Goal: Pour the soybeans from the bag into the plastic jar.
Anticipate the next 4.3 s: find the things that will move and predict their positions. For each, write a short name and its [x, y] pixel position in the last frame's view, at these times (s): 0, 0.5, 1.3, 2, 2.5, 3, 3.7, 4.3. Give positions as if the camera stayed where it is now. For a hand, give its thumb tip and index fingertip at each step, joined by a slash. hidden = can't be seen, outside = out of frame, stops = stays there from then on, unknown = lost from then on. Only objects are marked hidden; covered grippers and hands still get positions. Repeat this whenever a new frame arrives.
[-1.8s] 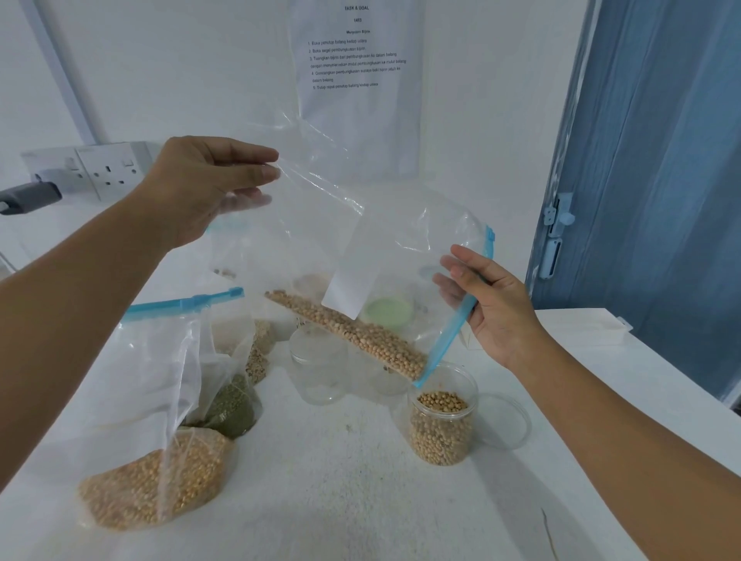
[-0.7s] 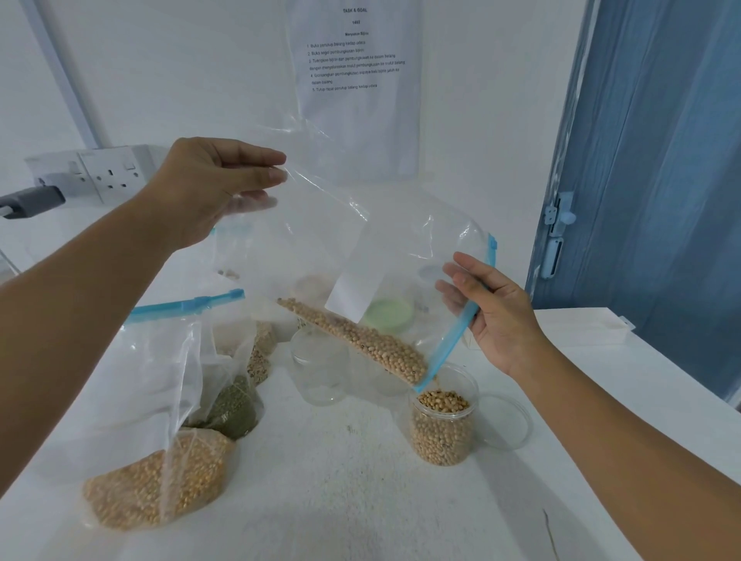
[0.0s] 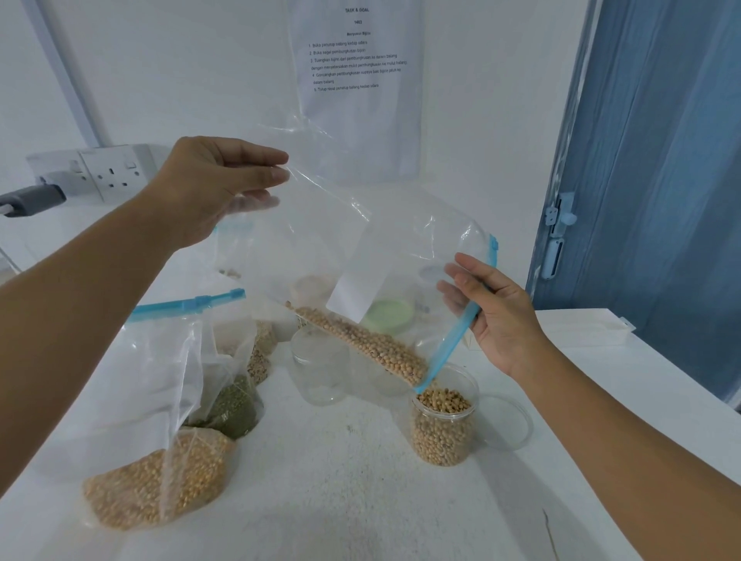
clear zip bag of soybeans: [370, 276] [376, 276] [378, 284] [375, 289] [380, 291] [389, 286] stops
left hand: [280, 180]/[281, 162] [286, 184]/[292, 162] [284, 223]/[299, 207] [253, 253]/[280, 243] [278, 263]/[261, 241] [299, 274]/[252, 245] [306, 273]/[261, 250] [287, 249]/[278, 259]
right hand: [460, 278]/[457, 259] [464, 278]/[460, 259] [465, 291]/[459, 275] [453, 306]/[450, 287] [460, 305]/[457, 286] [467, 305]/[466, 288] stops

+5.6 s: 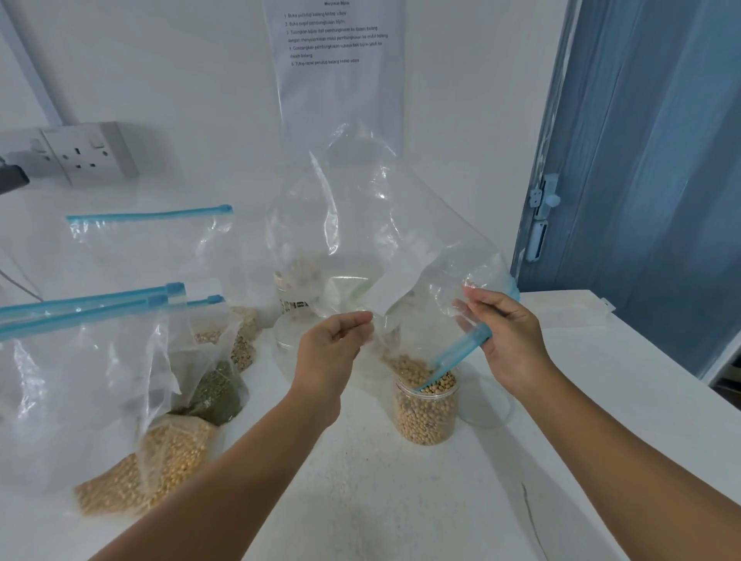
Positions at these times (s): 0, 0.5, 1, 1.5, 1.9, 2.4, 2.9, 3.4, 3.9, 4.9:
clear zip bag of soybeans: [388, 264] [406, 291] [404, 294] [405, 294] [404, 293] [403, 294] [404, 293] [405, 295] [410, 295] [349, 328]
left hand: [371, 330]/[371, 316] [383, 325]/[393, 314] [391, 332]/[407, 323] [401, 343]/[410, 311] [405, 343]/[406, 307] [407, 348]/[400, 303] [413, 349]/[403, 301] [392, 322]/[392, 299] [370, 309]/[372, 274] [292, 277]/[309, 281]
right hand: [469, 303]/[465, 291] [454, 324]/[454, 306] [447, 325]/[451, 298] [444, 325]/[450, 295] [438, 334]/[452, 291] [432, 334]/[451, 291] [432, 334]/[455, 291] [458, 313]/[458, 295] [463, 276]/[460, 242] [389, 261]/[374, 257]

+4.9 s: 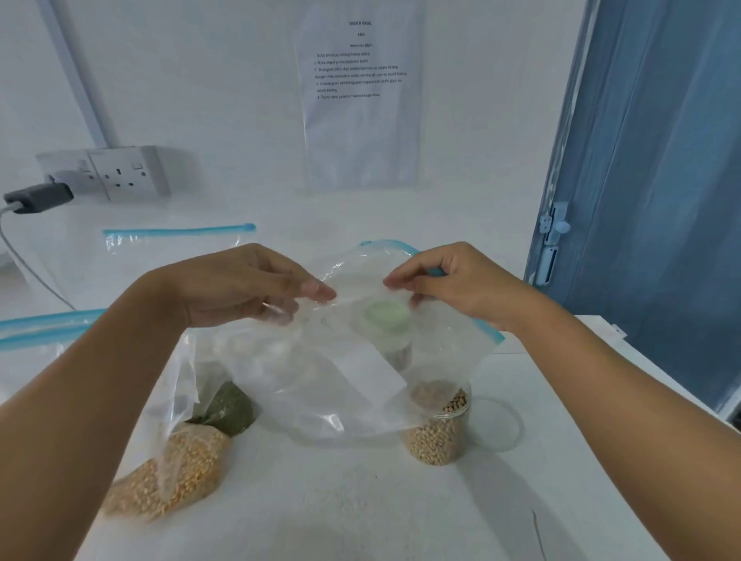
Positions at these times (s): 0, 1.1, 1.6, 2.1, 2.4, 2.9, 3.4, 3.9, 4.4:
clear zip bag of soybeans: [365, 345] [460, 351] [635, 449] [626, 467] [619, 460] [631, 456] [621, 444] [631, 446] [666, 471]
long white tray: [591, 332] [591, 332] [591, 332] [591, 332] [591, 332] [560, 330] [565, 321] [551, 337] [555, 341]
left hand: [315, 295]/[330, 299] [416, 252]/[425, 238] [548, 377]/[543, 360] [537, 414]/[540, 398] [539, 400]/[524, 385] [501, 341]/[508, 327] [507, 329]/[520, 333] [518, 355]/[521, 345] [662, 495]/[600, 416]
right hand: [404, 282]/[390, 279] [536, 290]/[530, 270] [642, 377]/[621, 358] [630, 401]/[608, 383] [594, 384]/[584, 360] [580, 403]/[567, 378] [571, 391]/[560, 368] [574, 383]/[564, 366] [631, 443]/[604, 405]

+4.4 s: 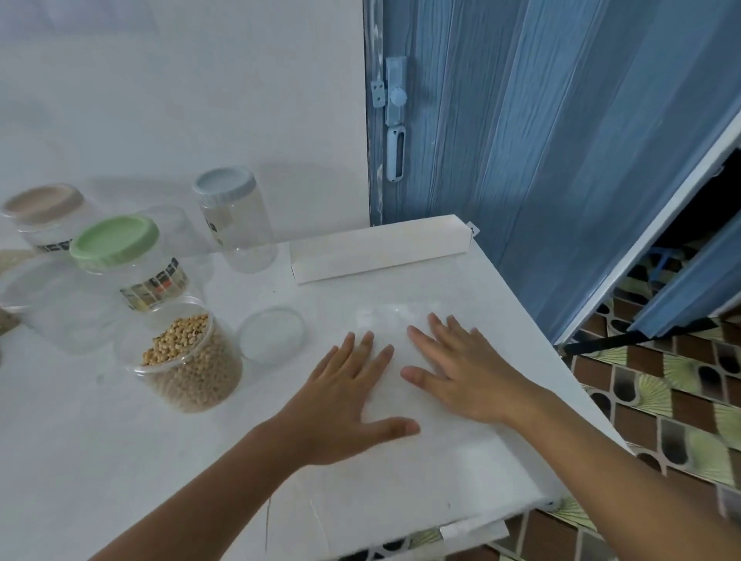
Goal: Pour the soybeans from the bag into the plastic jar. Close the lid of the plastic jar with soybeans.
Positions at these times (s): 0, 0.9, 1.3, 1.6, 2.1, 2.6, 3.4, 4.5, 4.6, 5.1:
clear zip bag of soybeans: [428, 399] [413, 410] [392, 393] stops
short clear plastic soybean jar: [185, 359] [185, 359] [185, 359] [190, 359] [187, 360] [200, 363] [187, 362] [195, 302] [198, 292] [112, 306]
clear round plastic lid: [272, 337] [272, 337] [272, 337] [268, 339] [230, 308] [161, 336] [153, 334] [205, 264] [208, 256] hidden
clear plastic jar with colorful label: [144, 279] [144, 279] [144, 279] [144, 279] [144, 279] [144, 279] [144, 279] [144, 279] [144, 279] [142, 298]
left hand: [415, 426]/[391, 340] [404, 399]/[388, 352] [221, 333]/[171, 304] [214, 370]/[137, 313] [206, 378]/[145, 315] [210, 383]/[168, 319] [213, 378]/[173, 318] [147, 353]/[108, 320] [126, 327]/[79, 299] [133, 292]/[62, 246]
right hand: [407, 369]/[411, 323] [413, 380]/[417, 331] [356, 347]/[362, 308] [262, 381]/[299, 315] [214, 360]/[232, 274] [143, 385]/[138, 303] [133, 306]/[224, 297] [194, 293]/[218, 254] [204, 280]/[222, 247] [92, 277]/[100, 246]

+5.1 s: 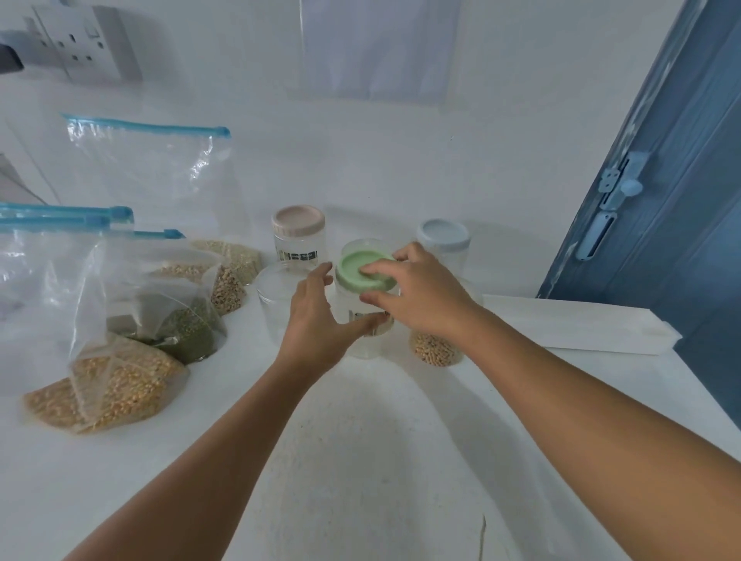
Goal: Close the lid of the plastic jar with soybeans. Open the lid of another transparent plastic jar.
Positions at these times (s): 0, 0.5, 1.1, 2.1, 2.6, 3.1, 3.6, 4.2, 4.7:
clear plastic jar with colorful label: [367, 318] [372, 360] [384, 377] [332, 373] [332, 373] [338, 364] [338, 359] [338, 362] [341, 369]
green jar lid: [366, 271] [374, 305] [382, 320] [337, 319] [339, 319] [363, 280] [440, 371] [432, 407] [419, 412]
left hand: [382, 316]/[329, 261] [388, 359]/[370, 301] [396, 386]/[386, 320] [335, 384]/[343, 314] [337, 383]/[349, 316] [336, 385]/[349, 311] [333, 382]/[346, 312] [335, 387]/[349, 312] [332, 398]/[345, 331]
right hand: [359, 295]/[360, 268] [347, 329]/[381, 289] [360, 343]/[392, 296] [288, 352]/[333, 276] [335, 357]/[305, 291] [331, 316]/[363, 244] [415, 411]/[453, 355] [400, 415]/[447, 351] [335, 374]/[366, 308]

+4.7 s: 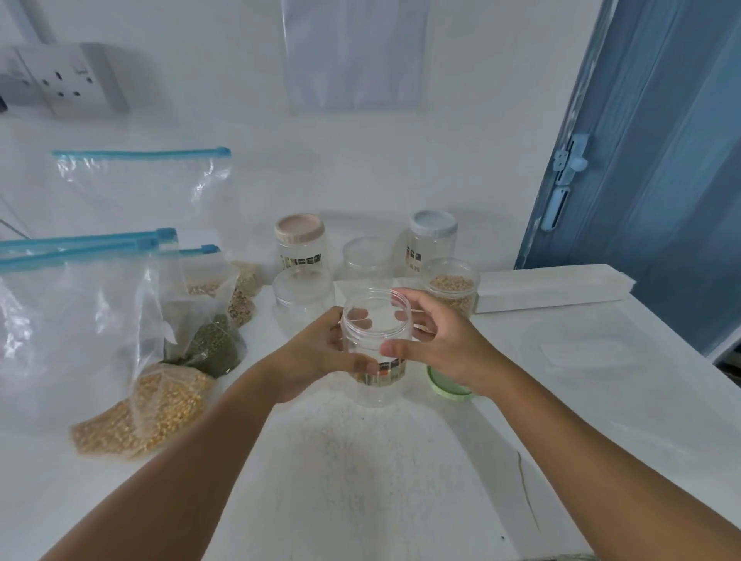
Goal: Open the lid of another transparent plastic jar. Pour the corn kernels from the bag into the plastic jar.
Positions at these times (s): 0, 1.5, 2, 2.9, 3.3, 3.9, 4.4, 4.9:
clear plastic jar with colorful label: [377, 349] [340, 361] stops
zip bag of corn kernels: [98, 347] [88, 351] [102, 339] [246, 331] [241, 330] [232, 335] [244, 335] [248, 343]
left hand: [377, 374]/[370, 318] outside outside [115, 272]/[117, 256] [95, 280]/[92, 257] [261, 205]/[277, 189] [246, 221]/[251, 212] [203, 239]/[207, 229]
right hand: [379, 351]/[390, 292] [110, 322]/[91, 307] [134, 291]/[104, 275] [302, 264]/[325, 245] [299, 242]/[305, 234] [280, 236]/[280, 235] [297, 244]/[301, 237] [281, 247]/[279, 231]

